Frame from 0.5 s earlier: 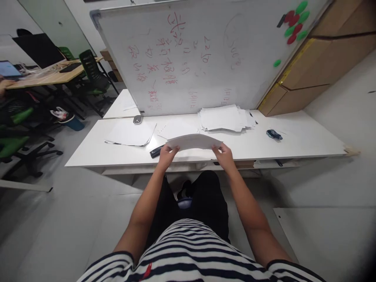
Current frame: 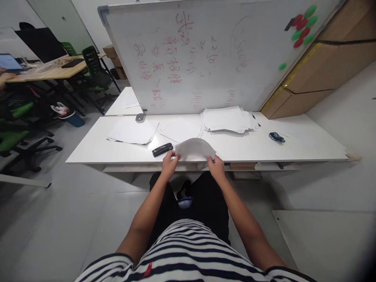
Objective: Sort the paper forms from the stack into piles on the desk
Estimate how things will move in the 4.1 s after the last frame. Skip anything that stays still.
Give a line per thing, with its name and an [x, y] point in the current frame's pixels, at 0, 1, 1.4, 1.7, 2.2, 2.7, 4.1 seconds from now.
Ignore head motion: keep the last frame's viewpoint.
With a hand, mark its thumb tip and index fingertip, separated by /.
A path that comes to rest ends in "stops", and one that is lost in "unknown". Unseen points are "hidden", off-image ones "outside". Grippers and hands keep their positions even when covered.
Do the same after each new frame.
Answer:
set of white paper forms: [195, 150] [192, 161] [193, 162] [188, 161] [187, 163] [185, 164] [226, 119]
left hand: [179, 153]/[178, 154] [167, 153]/[166, 149] [166, 154]/[166, 150] [167, 155]/[166, 149] [172, 136]/[168, 133] [153, 135]/[149, 130] [170, 151]/[165, 147]
right hand: [208, 155]/[206, 155] [203, 166]/[202, 168] [204, 165]/[203, 167] [200, 165]/[199, 167] [197, 165]/[198, 166] [197, 167]/[196, 166] [221, 118]/[228, 110]

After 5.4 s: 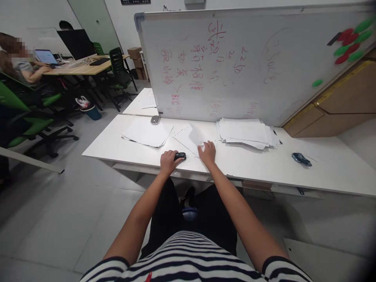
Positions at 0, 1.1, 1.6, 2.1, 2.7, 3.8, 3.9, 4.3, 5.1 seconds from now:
set of white paper forms: [194, 139] [194, 140] [199, 145] [207, 165] [216, 162] [200, 159] [200, 160] [203, 172] [197, 172]
left hand: [183, 159]/[178, 153] [183, 158]/[178, 152] [188, 164]/[181, 152] [209, 174]/[208, 171] [194, 167]/[192, 155] [187, 160]/[184, 153] [186, 161]/[184, 155] [179, 157]/[178, 151] [170, 148]/[172, 156]
right hand: [200, 147]/[204, 143] [200, 145]/[200, 144] [208, 159]/[208, 156] [201, 194]/[207, 175] [228, 171]/[229, 166] [212, 166]/[212, 161] [212, 166]/[212, 161] [216, 176]/[215, 173] [209, 176]/[208, 172]

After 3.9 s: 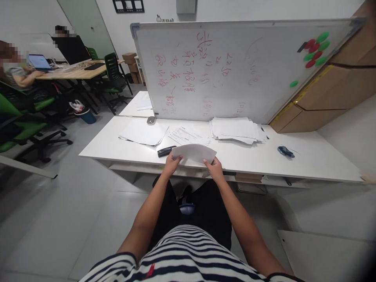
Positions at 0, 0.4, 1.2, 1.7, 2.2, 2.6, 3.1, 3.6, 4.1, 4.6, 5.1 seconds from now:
set of white paper forms: [194, 154] [197, 164] [192, 166] [187, 167] [197, 165] [210, 160] [234, 124] [235, 129] stops
set of white paper forms: [188, 135] [188, 135] [188, 135] [188, 135] [188, 135] [188, 135] [188, 135] [188, 130] [187, 129] [185, 130] [183, 122]
left hand: [182, 155]/[180, 150] [174, 152]/[173, 147] [166, 145]/[168, 152] [169, 148]/[170, 149] [163, 145]/[165, 152] stops
right hand: [205, 159]/[205, 155] [209, 168]/[208, 166] [203, 169]/[203, 166] [199, 169]/[198, 167] [210, 168]/[209, 165] [223, 168]/[222, 165] [246, 127]/[246, 129] [188, 148]/[191, 139] [194, 146]/[191, 143] [195, 144]/[193, 142] [201, 140]/[199, 143]

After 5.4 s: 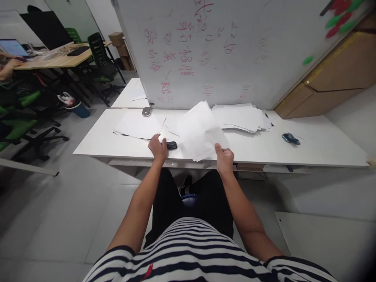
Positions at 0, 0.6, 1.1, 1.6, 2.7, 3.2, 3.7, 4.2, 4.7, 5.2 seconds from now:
set of white paper forms: [203, 133] [201, 169] [206, 141] [199, 147] [188, 163] [190, 162] [197, 159] [242, 116] stops
left hand: [165, 138]/[163, 136] [179, 163]/[173, 160] [183, 148]/[180, 147] [187, 146]/[184, 142] [166, 139]/[168, 146] [169, 140]/[169, 147] stops
right hand: [215, 144]/[214, 150] [217, 167]/[215, 166] [218, 147]/[218, 142] [212, 148]/[211, 145] [202, 164]/[201, 163] [204, 163]/[203, 162] [212, 161]/[211, 161] [258, 117]/[266, 112] [188, 142]/[191, 132] [194, 138]/[192, 138]

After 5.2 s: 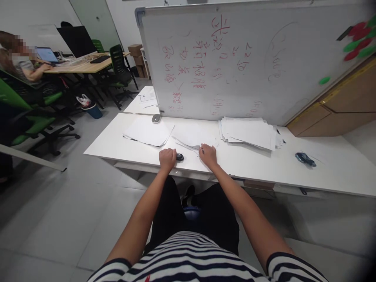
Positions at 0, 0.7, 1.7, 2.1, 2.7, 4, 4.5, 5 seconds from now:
set of white paper forms: [192, 140] [192, 144] [214, 157] [217, 159] [210, 161] [193, 175] stops
left hand: [175, 151]/[174, 156] [175, 151]/[175, 156] [185, 154]/[184, 148] [190, 149]/[187, 150] [198, 157]/[194, 151] [179, 151]/[175, 157] [186, 144]/[181, 151] [181, 138]/[177, 146]
right hand: [201, 150]/[199, 149] [203, 150]/[199, 147] [233, 160]/[229, 159] [239, 160]/[234, 157] [222, 161]/[224, 155] [207, 181]/[205, 176] stops

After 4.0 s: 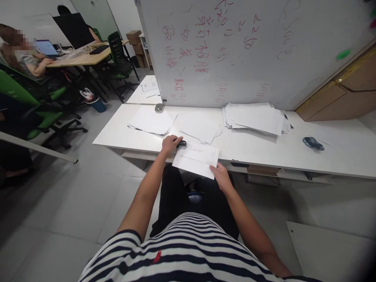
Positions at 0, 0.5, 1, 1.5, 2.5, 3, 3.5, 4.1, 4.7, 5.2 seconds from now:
set of white paper forms: [196, 160] [197, 160] [197, 159] [205, 160] [253, 116] [256, 118] stops
set of white paper forms: [200, 128] [200, 128] [200, 128] [200, 128] [200, 128] [202, 128] [202, 128] [204, 130] [225, 145] [217, 146]
left hand: [183, 137]/[178, 144] [190, 131]/[185, 138] [185, 125]/[181, 133] [175, 136]/[175, 143] [173, 135]/[173, 142] [173, 136]/[173, 142] [173, 136]/[173, 142] [180, 136]/[176, 131] [199, 138]/[197, 140] [202, 143]/[198, 141]
right hand: [210, 165]/[209, 161] [212, 164]/[211, 161] [210, 164]/[211, 161] [219, 164]/[218, 162] [268, 119]/[282, 113] [203, 141]/[206, 133] [211, 139]/[208, 137] [217, 139]/[221, 142] [240, 142]/[242, 136] [224, 147]/[225, 143]

